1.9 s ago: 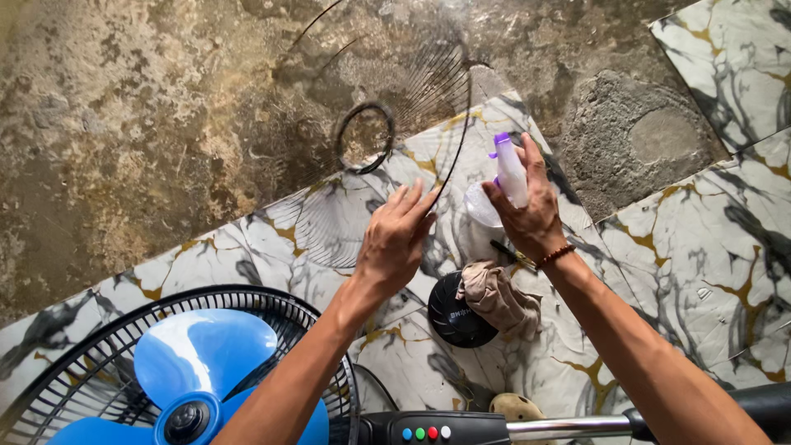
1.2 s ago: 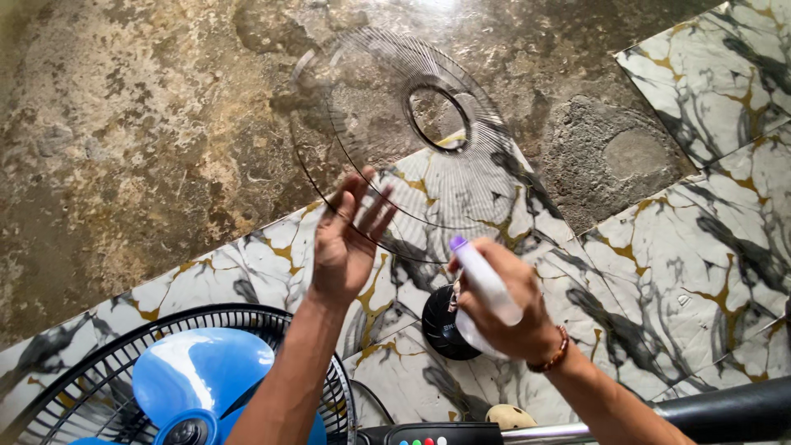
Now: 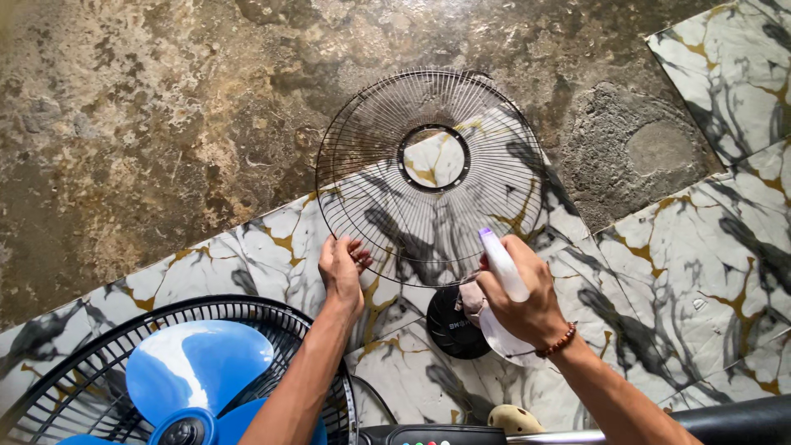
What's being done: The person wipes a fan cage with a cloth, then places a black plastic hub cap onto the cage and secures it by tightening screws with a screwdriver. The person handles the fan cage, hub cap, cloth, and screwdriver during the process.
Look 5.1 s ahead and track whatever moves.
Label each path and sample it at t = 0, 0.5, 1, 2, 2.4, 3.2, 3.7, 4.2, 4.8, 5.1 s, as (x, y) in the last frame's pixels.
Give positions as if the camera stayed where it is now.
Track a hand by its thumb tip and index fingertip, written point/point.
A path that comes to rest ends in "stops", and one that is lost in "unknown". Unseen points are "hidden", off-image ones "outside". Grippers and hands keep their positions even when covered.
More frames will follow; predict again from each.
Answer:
black wire fan cage: (433, 163) (425, 159) (422, 167) (417, 189) (419, 192) (426, 194) (417, 180) (432, 185) (434, 183) (438, 198)
clear spray bottle with purple nozzle: (504, 287) (543, 322) (564, 282) (589, 230) (601, 236) stops
beige cloth: (472, 298) (472, 298) (472, 298) (472, 298) (472, 298) (454, 224) (409, 225) (348, 186) (375, 198) (415, 153)
left hand: (345, 239)/(340, 231) (446, 222)/(424, 184) (459, 240)/(443, 192) (451, 250)/(430, 208) (433, 246)/(420, 203) (343, 223)/(297, 232) (310, 210)/(299, 237) (335, 224)/(317, 245) (317, 214)/(322, 244) (342, 233)/(320, 260)
right hand: (487, 270)/(489, 263) (525, 307)/(530, 310) (552, 270)/(548, 255) (571, 207)/(603, 190) (572, 267)/(679, 246) (465, 245)/(464, 218) (388, 257)/(361, 234) (384, 234)/(384, 218) (346, 262)/(340, 243) (439, 177)/(441, 169)

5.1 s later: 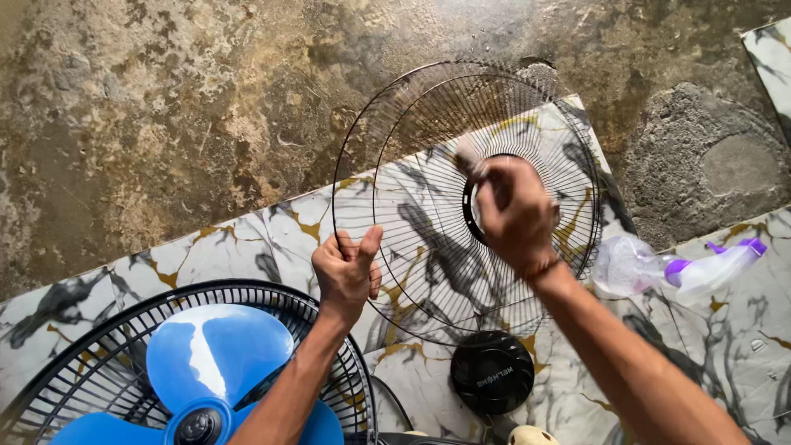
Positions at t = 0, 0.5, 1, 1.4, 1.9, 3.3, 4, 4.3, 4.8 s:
black wire fan cage: (484, 201) (478, 203) (479, 206) (479, 203) (471, 200) (462, 212) (439, 205) (432, 201) (439, 204)
beige cloth: (473, 161) (471, 164) (485, 224) (504, 227) (461, 220) (512, 214) (463, 180) (469, 216) (417, 160)
left hand: (376, 231)/(350, 256) (373, 230)/(350, 257) (362, 227)/(345, 251) (360, 226)/(341, 248) (356, 227)/(337, 250) (499, 259)/(480, 239) (469, 248)/(467, 216) (473, 247)/(462, 217) (489, 245)/(470, 237)
right hand: (487, 176)/(491, 166) (474, 176)/(480, 175) (486, 248)/(490, 238) (459, 262)/(455, 242) (459, 249)/(448, 228) (515, 248)/(509, 228) (464, 188)/(470, 178) (474, 228)/(471, 212) (427, 177)/(418, 173)

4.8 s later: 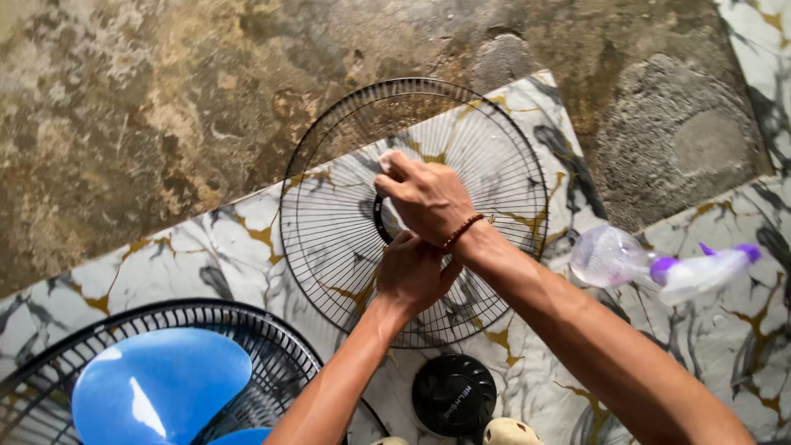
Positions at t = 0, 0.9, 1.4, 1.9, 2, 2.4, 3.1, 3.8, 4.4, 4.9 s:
black wire fan cage: (414, 210) (420, 235) (451, 273) (423, 263) (421, 260) (398, 231) (390, 222) (403, 215) (398, 206) (404, 202)
beige cloth: (389, 162) (641, 191) (608, 174) (654, 287) (654, 303) (427, 387) (427, 342) (460, 247) (405, 173) (429, 205)
left hand: (467, 256)/(447, 245) (513, 298)/(455, 282) (521, 354)/(460, 338) (443, 253)/(404, 274) (434, 227)/(417, 248) (329, 196)/(385, 219) (134, 227)/(219, 215) (419, 279)/(356, 198) (409, 273)/(349, 190) (397, 281)/(360, 196)
right hand: (400, 180)/(391, 176) (638, 197)/(649, 165) (632, 178)/(622, 142) (646, 272)/(685, 218) (660, 294)/(660, 231) (420, 357)/(394, 325) (433, 336)/(433, 288) (475, 234)/(488, 220) (419, 156)/(416, 140) (443, 195)/(444, 166)

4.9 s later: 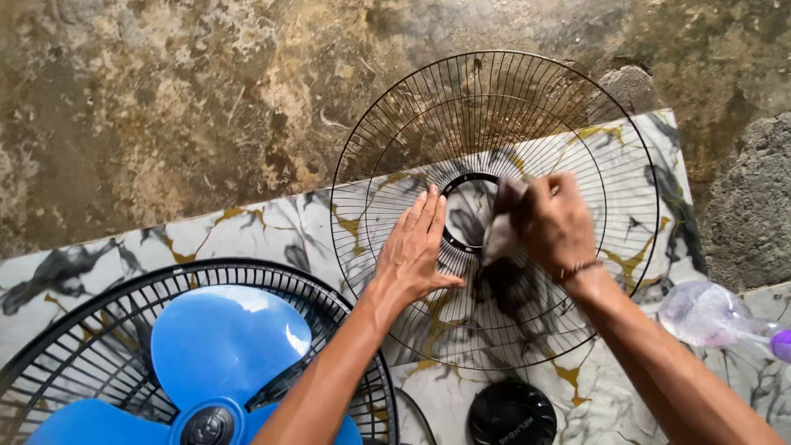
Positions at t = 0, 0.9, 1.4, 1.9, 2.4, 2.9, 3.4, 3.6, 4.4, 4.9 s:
black wire fan cage: (482, 213) (488, 207) (516, 244) (523, 262) stops
beige cloth: (504, 220) (591, 231) outside outside stops
round black plastic hub cap: (512, 417) (512, 417) (512, 417) (517, 432) (530, 403) (575, 409) (538, 293) (521, 275) (532, 288) (594, 279)
left hand: (456, 289)/(435, 201) (459, 281)/(437, 187) (482, 296)/(474, 216) (522, 412)/(547, 353) (498, 378)/(518, 358) (493, 384)/(509, 378) (508, 311)/(509, 301) (489, 288)/(491, 277) (496, 329)/(528, 307) (531, 434)/(543, 336)
right hand: (517, 212)/(525, 185) (554, 240)/(559, 233) (599, 417)/(610, 409) outside/(558, 408) (553, 443)/(557, 410) outside/(600, 441) (559, 364)/(547, 344) (540, 350)/(571, 297) (584, 312)/(587, 285) (651, 304)/(671, 283)

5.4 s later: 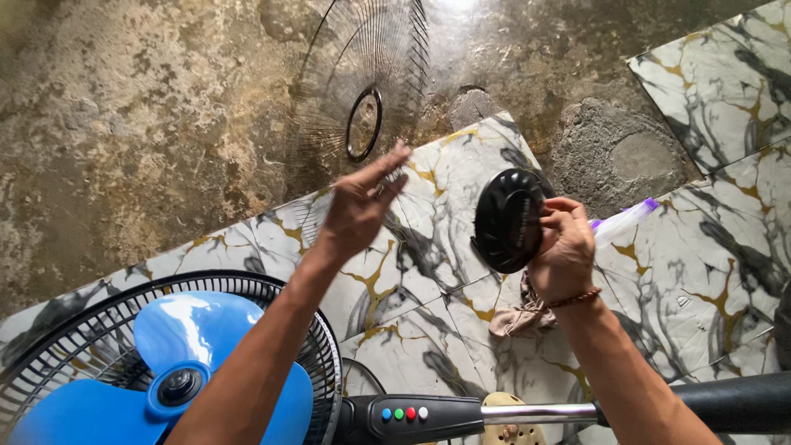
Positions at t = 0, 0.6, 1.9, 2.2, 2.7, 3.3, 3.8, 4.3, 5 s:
black wire fan cage: (363, 124) (416, 170) (409, 215) (407, 216) (403, 217) (388, 161) (447, 155) (380, 172) (385, 187)
round black plastic hub cap: (509, 220) (473, 237) (463, 217) (447, 235) (470, 244) (469, 208) (420, 209) (406, 192) (405, 215)
left hand: (404, 180)/(411, 152) (306, 211)/(319, 212) (416, 255)/(411, 232) (407, 249)/(407, 229) (426, 264)/(403, 247) (409, 183)/(389, 183) (434, 181)/(426, 192) (350, 179)/(376, 196) (336, 189)/(380, 181)
right hand: (551, 219)/(555, 202) (503, 220)/(507, 214) (474, 239)/(477, 223) (445, 280)/(437, 263) (471, 251)/(500, 225) (501, 222)/(503, 202) (441, 223)/(434, 190) (397, 233)/(410, 182) (388, 261)/(419, 189)

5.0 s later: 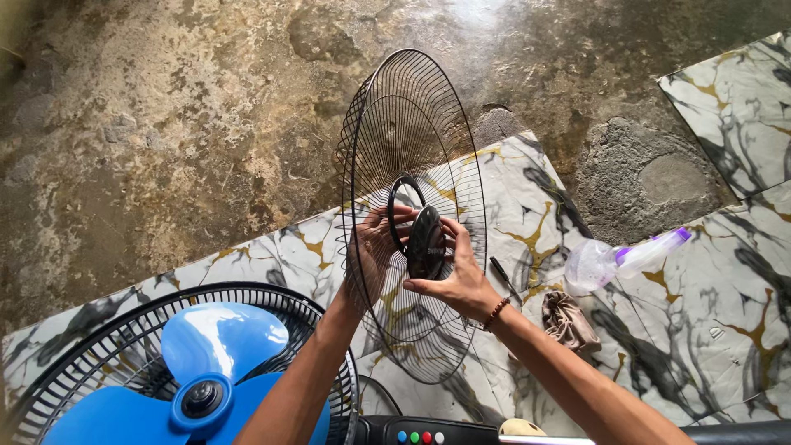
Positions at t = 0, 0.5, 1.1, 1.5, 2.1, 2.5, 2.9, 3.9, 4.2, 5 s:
black wire fan cage: (408, 216) (395, 214) (402, 219) (410, 225) (413, 227) (425, 254) (425, 254) (426, 209) (430, 257) (412, 241)
round black plastic hub cap: (425, 244) (435, 237) (444, 228) (456, 219) (456, 211) (416, 185) (351, 206) (394, 211) (426, 240) (409, 245)
left hand: (360, 215)/(402, 210) (349, 201)/(398, 201) (358, 205)/(403, 197) (371, 218)/(411, 202) (369, 209)/(416, 211) (323, 185)/(339, 169) (338, 206)/(349, 196) (387, 210)/(385, 169) (457, 278)/(432, 226) (427, 288)/(401, 228)
right hand: (407, 289)/(440, 218) (421, 273)/(449, 216) (439, 264)/(456, 208) (469, 227)/(473, 213) (489, 218)/(501, 203) (462, 208)/(462, 198) (395, 229)/(397, 229) (460, 205)/(422, 204) (461, 249)/(435, 241) (512, 275)/(512, 274)

